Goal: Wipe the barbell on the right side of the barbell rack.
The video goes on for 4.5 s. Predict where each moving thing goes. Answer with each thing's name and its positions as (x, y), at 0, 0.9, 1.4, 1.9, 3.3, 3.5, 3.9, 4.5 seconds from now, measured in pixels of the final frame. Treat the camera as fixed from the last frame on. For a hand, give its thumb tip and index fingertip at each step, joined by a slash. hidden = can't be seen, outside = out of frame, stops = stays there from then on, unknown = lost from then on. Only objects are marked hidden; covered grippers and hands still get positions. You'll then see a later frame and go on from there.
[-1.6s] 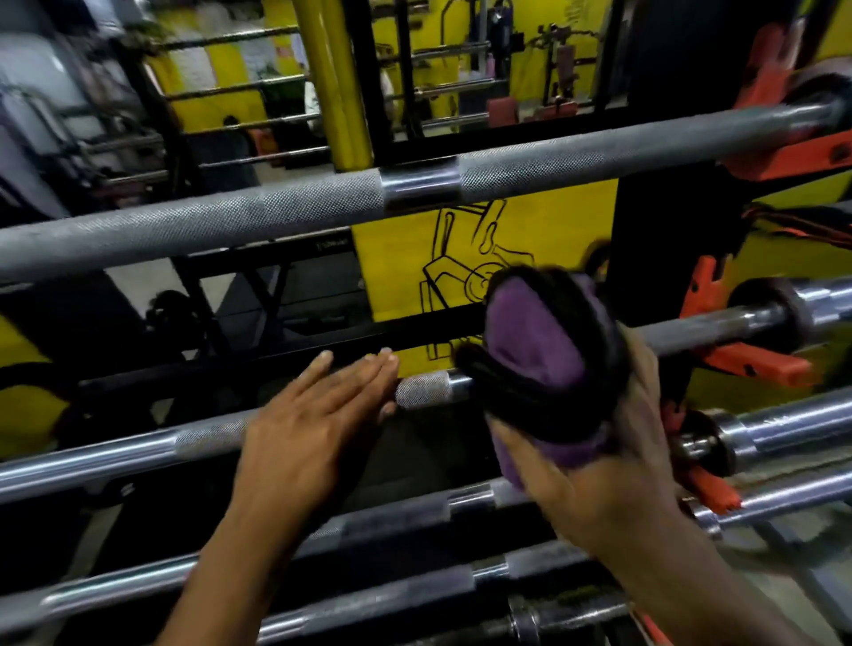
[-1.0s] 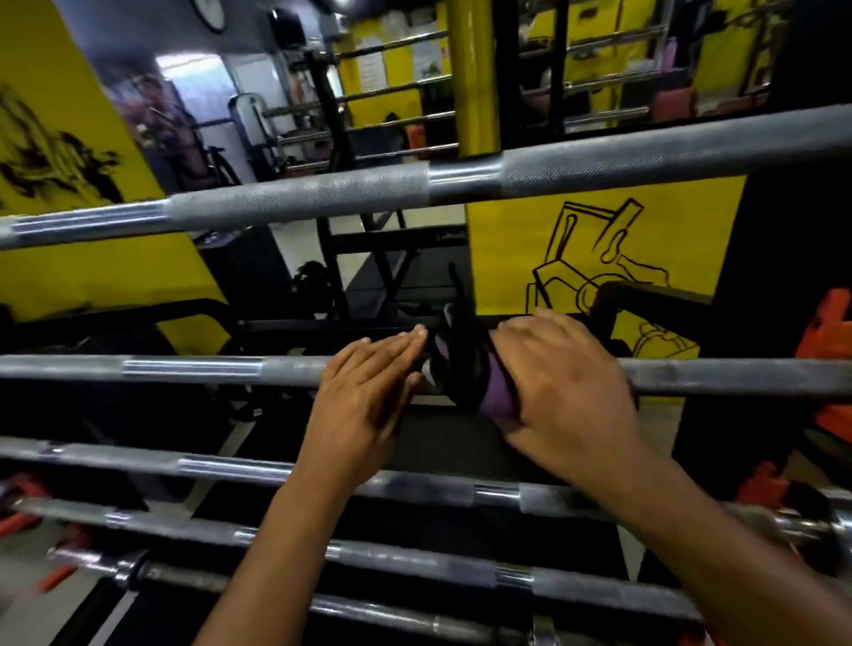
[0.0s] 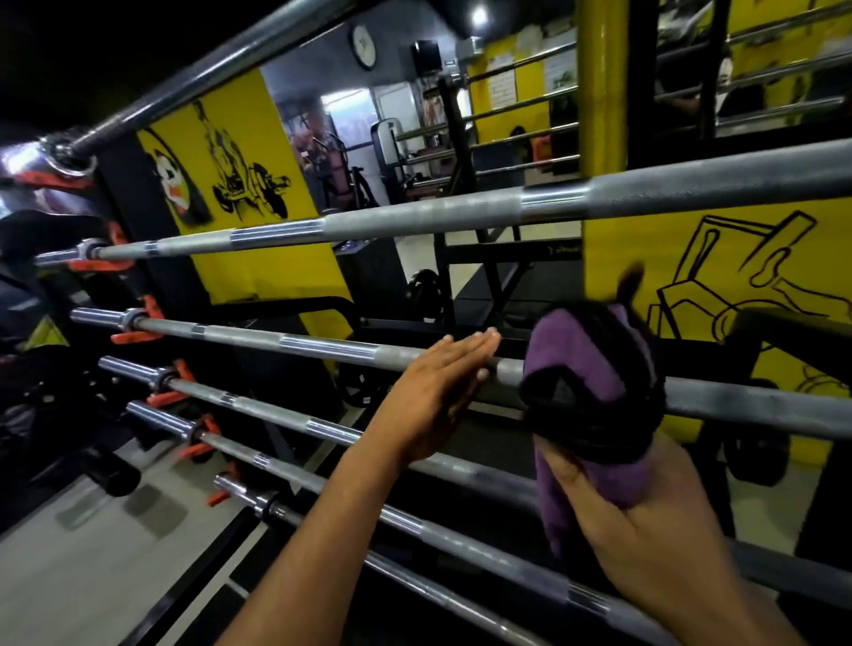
purple and black cloth: (592, 393) (418, 364) (361, 360) (467, 369) (299, 343) (297, 343) (300, 354) (240, 437)
left hand: (478, 369)/(492, 333) (315, 324)/(308, 310) (312, 329)/(302, 313) (314, 325)/(303, 311) (253, 339)/(252, 312) (246, 340)/(256, 318) (249, 349)/(260, 322) (237, 437)/(275, 393)
right hand: (544, 423)/(542, 417) (451, 384)/(430, 321) (396, 380)/(382, 329) (475, 392)/(457, 320) (303, 364)/(300, 317) (304, 372)/(292, 316) (297, 395)/(277, 349) (233, 432)/(244, 415)

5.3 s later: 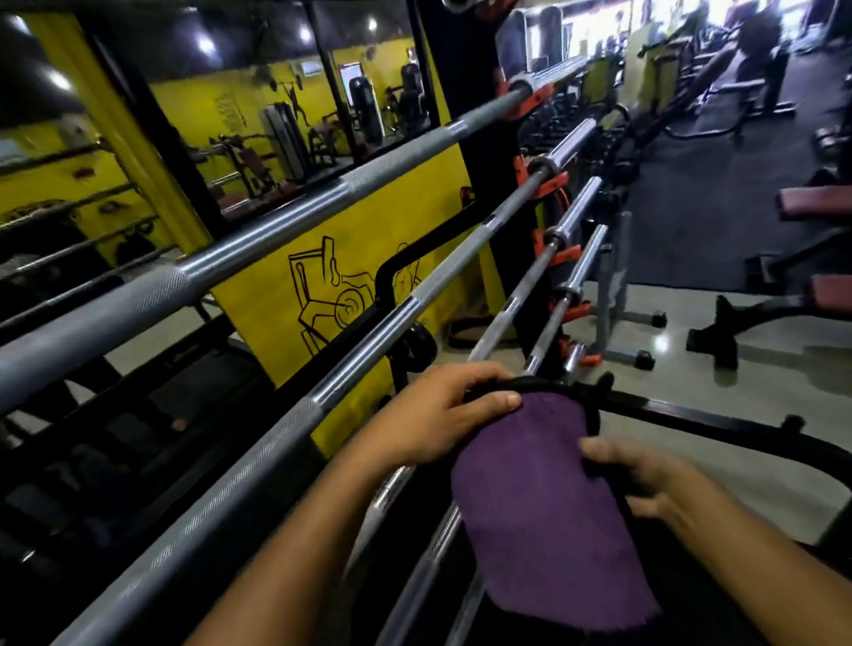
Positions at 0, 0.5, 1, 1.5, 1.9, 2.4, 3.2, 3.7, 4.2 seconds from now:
purple and black cloth: (549, 506) (511, 346) (466, 261) (433, 302) (475, 253) (439, 294) (453, 343) (370, 351) (380, 348)
left hand: (520, 386)/(520, 392) (414, 349)/(425, 295) (393, 345)/(421, 300) (396, 346)/(419, 299) (393, 344)/(420, 296) (393, 345)/(418, 293) (393, 350)/(406, 301) (213, 525)/(267, 451) (231, 510)/(265, 453)
right hand: (568, 454)/(525, 449) (551, 312)/(521, 313) (501, 233)/(479, 231) (449, 274)/(424, 283) (500, 218)/(483, 227) (465, 255)/(445, 265) (458, 308)/(433, 322) (407, 311)/(376, 329) (399, 318)/(375, 337)

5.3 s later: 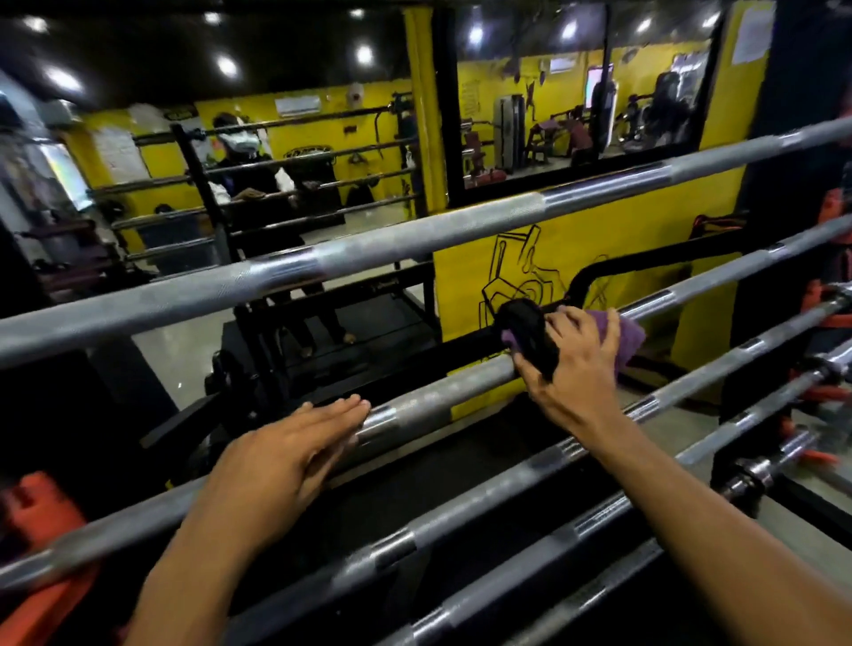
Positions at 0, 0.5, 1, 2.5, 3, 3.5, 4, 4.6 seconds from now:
purple and black cloth: (559, 338) (467, 389) (459, 403) hidden hidden (421, 412) (498, 382) (527, 496)
left hand: (346, 443)/(371, 397) (335, 454)/(350, 407) stops
right hand: (515, 349)/(535, 330) (441, 422)/(449, 364) (402, 451)/(410, 378) unknown

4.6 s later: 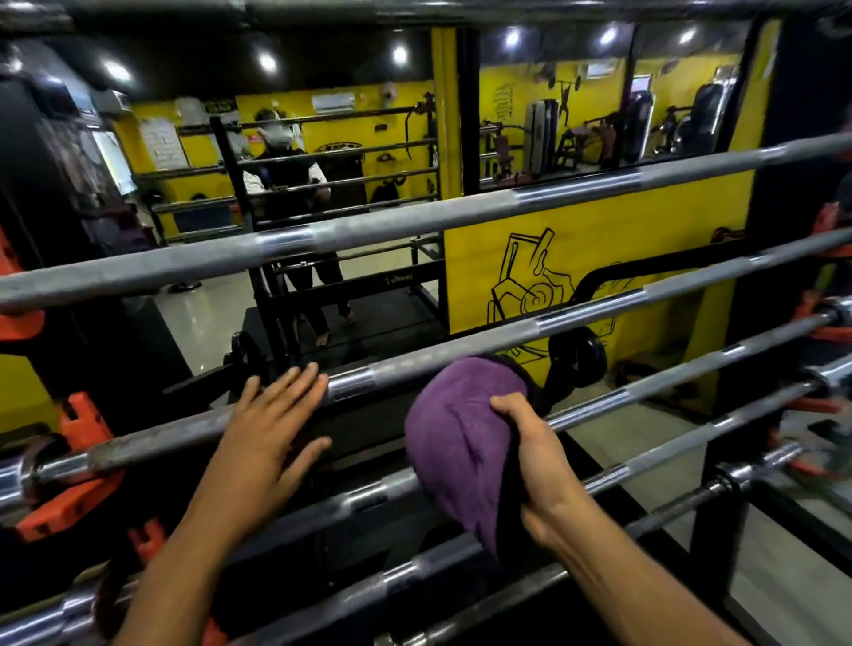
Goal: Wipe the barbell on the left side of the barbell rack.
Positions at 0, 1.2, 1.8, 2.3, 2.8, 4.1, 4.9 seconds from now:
purple and black cloth: (469, 446) outside hidden hidden hidden outside (289, 382)
right hand: (480, 398)/(462, 404) outside unknown

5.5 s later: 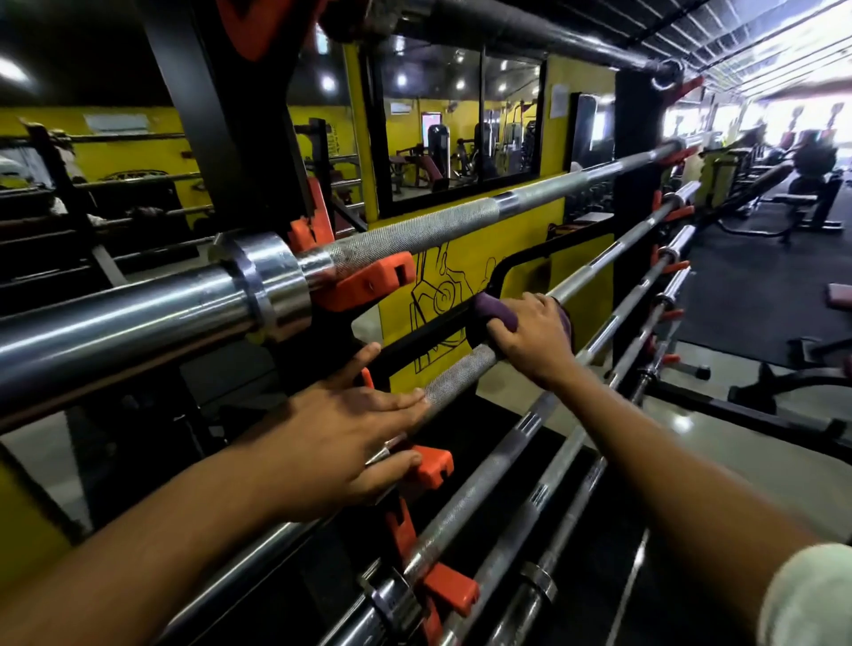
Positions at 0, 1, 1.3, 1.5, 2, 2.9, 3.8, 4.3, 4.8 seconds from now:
purple and black cloth: (509, 322) (493, 348) (547, 379) (530, 318) (444, 393) (456, 362) (448, 387) (464, 373) (478, 434)
left hand: (414, 446)/(423, 397) (417, 447)/(426, 407) (414, 460)/(420, 406) (354, 486)/(380, 379) (357, 532)/(369, 413) (354, 528)/(373, 400) (355, 504)/(371, 404) stops
right hand: (491, 317)/(499, 330) (539, 322)/(523, 322) (575, 337)/(555, 342) (510, 325)/(515, 294) (425, 399)/(401, 387) (450, 361)/(446, 352) (498, 365)/(459, 364) (515, 348)/(478, 349) (466, 407)/(459, 425)

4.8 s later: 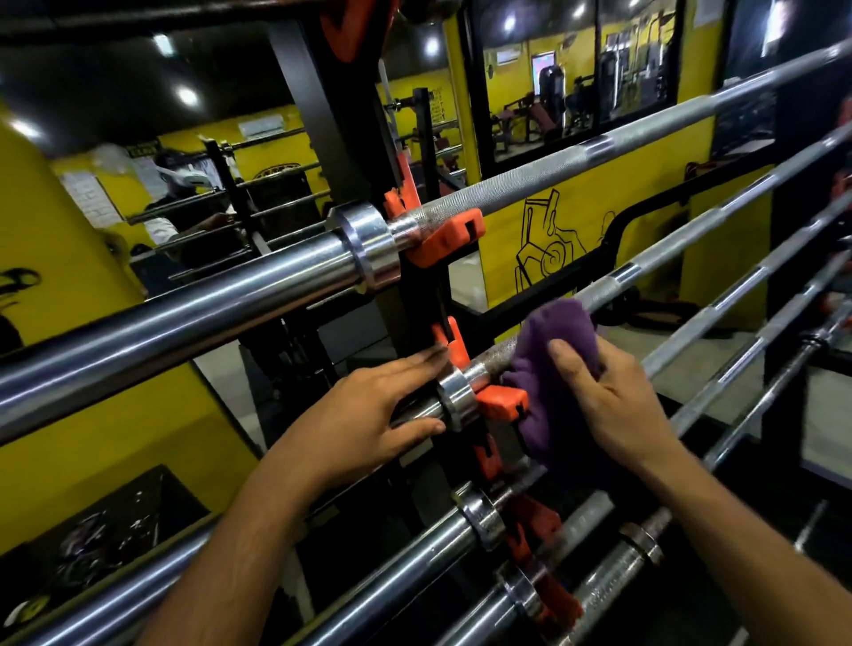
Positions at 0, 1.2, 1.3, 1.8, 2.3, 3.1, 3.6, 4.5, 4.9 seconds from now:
purple and black cloth: (552, 376) (493, 341) (446, 325) (455, 369) (457, 492) (462, 466) (454, 530) (448, 487) (451, 403)
left hand: (442, 428)/(452, 343) (351, 512)/(368, 419) (335, 517)/(355, 432) (333, 503)/(352, 421) (322, 492)/(347, 420) (323, 506)/(354, 426) (322, 502)/(351, 426) (298, 563)/(327, 472) (271, 565)/(319, 473)
right hand: (539, 349)/(537, 368) (466, 340)/(484, 326) (421, 327)/(434, 289) (357, 382)/(391, 372) (433, 487)/(445, 439) (453, 493)/(463, 419) (489, 452)/(454, 453) (439, 501)/(452, 410) (326, 407)/(373, 422)

